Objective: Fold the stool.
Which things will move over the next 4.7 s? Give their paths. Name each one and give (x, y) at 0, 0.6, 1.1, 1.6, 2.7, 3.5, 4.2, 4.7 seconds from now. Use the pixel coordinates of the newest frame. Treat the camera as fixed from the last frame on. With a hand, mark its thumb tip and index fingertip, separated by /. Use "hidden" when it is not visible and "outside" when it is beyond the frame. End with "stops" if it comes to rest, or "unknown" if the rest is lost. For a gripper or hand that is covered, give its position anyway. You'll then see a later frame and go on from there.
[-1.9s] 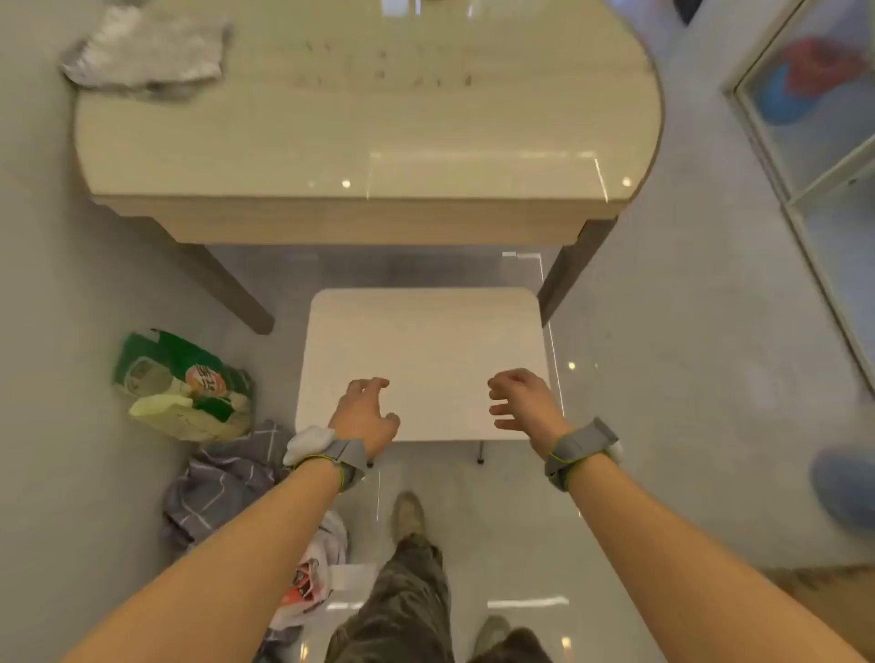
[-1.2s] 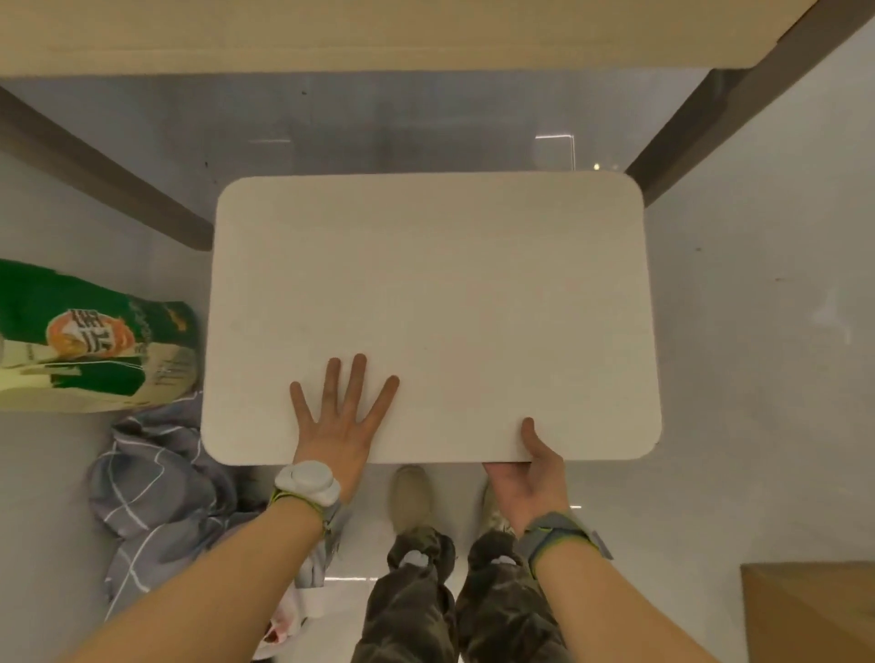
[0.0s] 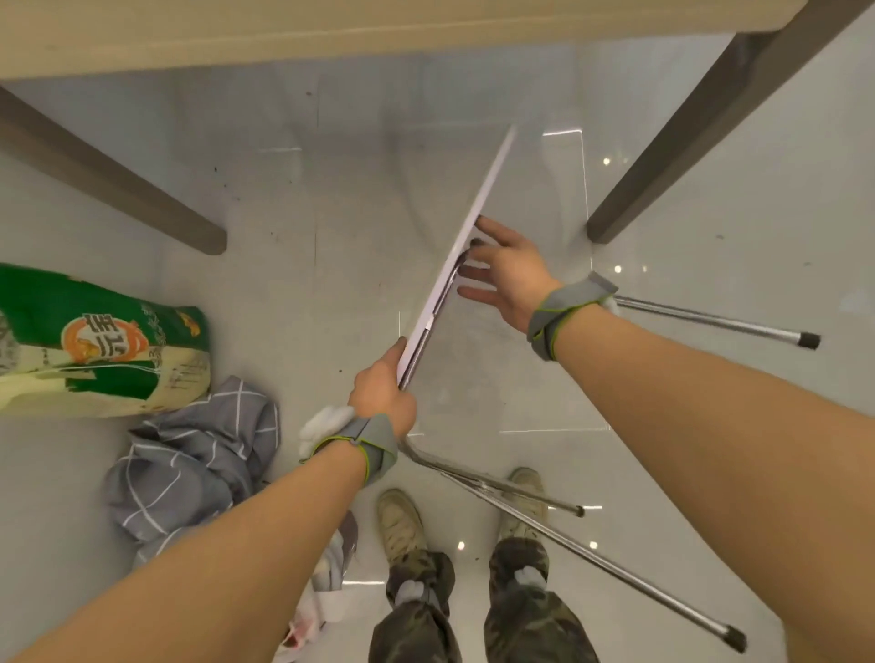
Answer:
white folding stool top: (448, 273) (434, 405) (446, 431) (451, 429) (425, 430) (417, 431) (422, 440) (418, 444)
chrome folding stool legs: (588, 424) (579, 412) (574, 422) (563, 434) (540, 431) (545, 421) stops
left hand: (393, 394)/(408, 337) (432, 462)/(438, 411) (459, 504)/(445, 460) (469, 465)/(459, 466) (420, 425)/(428, 434) (409, 426)/(412, 443) (419, 420)/(422, 427) (411, 423)/(410, 440)
right hand: (469, 255)/(467, 229) (436, 412)/(439, 411) (457, 460)/(458, 452) (458, 467)/(459, 458) (436, 460)/(435, 465) (472, 446)/(468, 449) (469, 457)/(463, 457) (452, 481)/(462, 480)

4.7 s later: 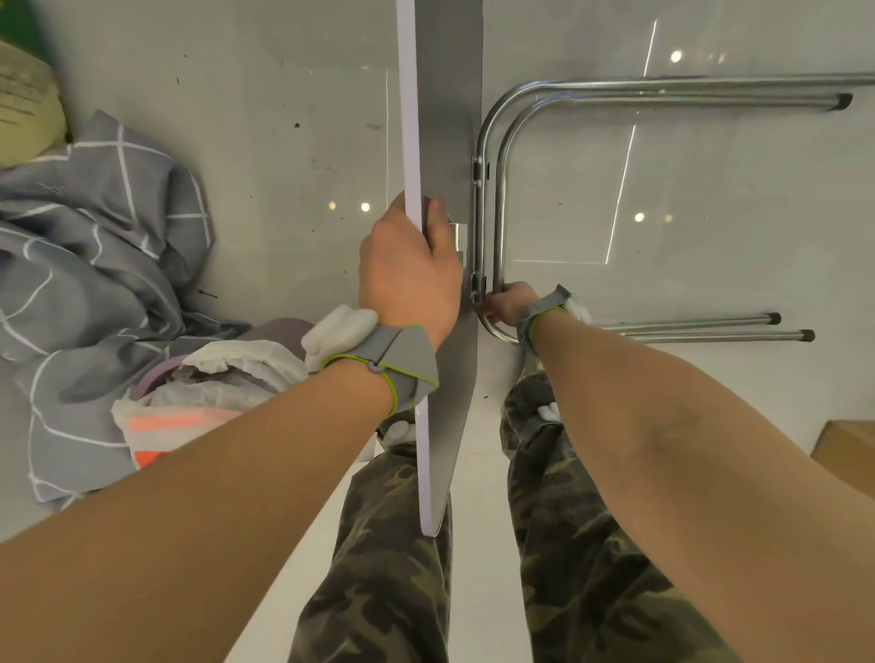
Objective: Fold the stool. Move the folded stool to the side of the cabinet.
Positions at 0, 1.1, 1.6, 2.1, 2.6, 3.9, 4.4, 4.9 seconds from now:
white folding stool top: (442, 239) (466, 234) (483, 219) (477, 215) (490, 209) hidden hidden hidden
chrome folding stool legs: (636, 219) (653, 230) (663, 235) (672, 232) (672, 178) hidden hidden hidden
left hand: (431, 191)/(429, 227) (465, 197)/(458, 216) (488, 201)/(474, 208) (481, 201)/(469, 218) (498, 202)/(480, 198) unknown
right hand: (470, 309)/(482, 308) (489, 312)/(490, 315) (496, 280)/(497, 297) (485, 254)/(501, 285) (507, 192)/(506, 211) unknown

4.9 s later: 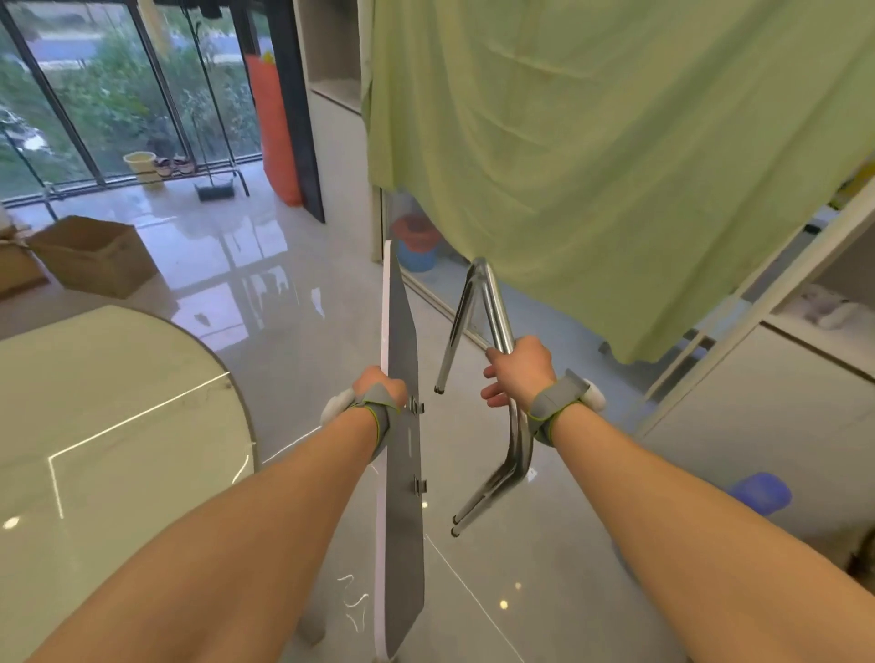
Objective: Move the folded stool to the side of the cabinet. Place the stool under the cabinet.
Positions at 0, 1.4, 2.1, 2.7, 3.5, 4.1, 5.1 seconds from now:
white folding stool top: (402, 444) (304, 189) (273, 146) (273, 126) (278, 142) (284, 148) (287, 146)
chrome folding stool legs: (492, 390) (353, 201) (327, 169) (326, 162) (335, 196) (337, 208) (349, 206)
left hand: (389, 391)/(384, 387) (290, 167)/(291, 171) (265, 130)/(266, 133) (266, 114)/(267, 118) (276, 138)/(279, 141) (282, 150)/(283, 148) (284, 145)/(286, 147)
right hand: (490, 352)/(495, 364) (337, 138)/(339, 145) (311, 109)/(313, 114) (306, 101)/(310, 107) (317, 142)/(320, 147) (323, 157)/(325, 162) (291, 124)/(299, 133)

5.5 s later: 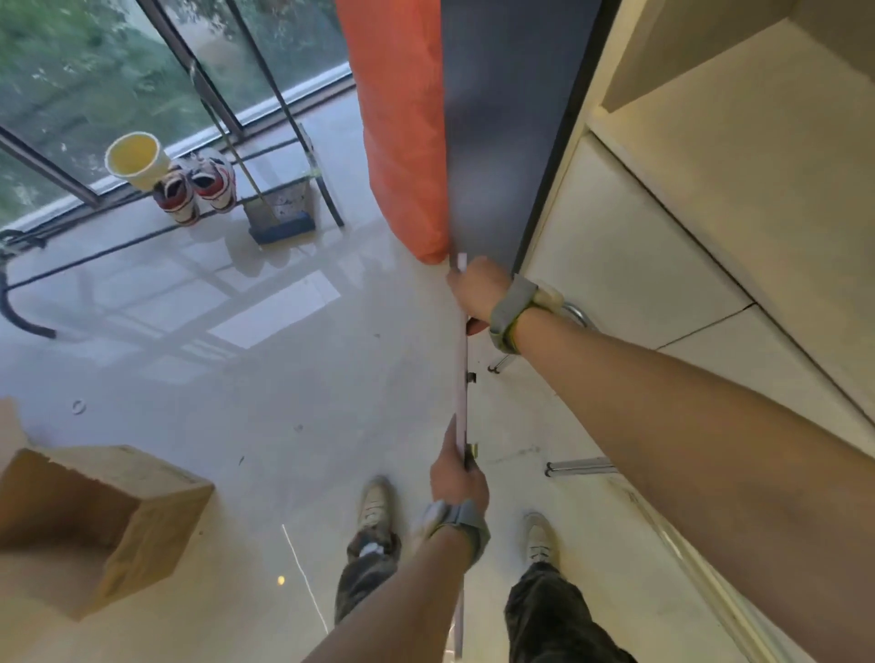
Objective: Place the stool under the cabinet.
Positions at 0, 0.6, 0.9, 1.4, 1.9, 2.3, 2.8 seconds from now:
white folding stool top: (462, 424) (443, 428) (517, 438) (570, 429) (585, 403) (588, 393) (590, 385)
left hand: (465, 456)/(458, 418) (421, 352)/(467, 299) (489, 327)/(507, 337) (547, 350)/(555, 356) (563, 331)/(570, 340) (571, 324)/(568, 319) (564, 313)/(569, 308)
right hand: (456, 275)/(459, 289) (541, 486)/(533, 466) (623, 531)/(618, 514) (641, 495)/(649, 472) (657, 473)/(655, 457) (655, 461)/(665, 459) (662, 451)/(682, 458)

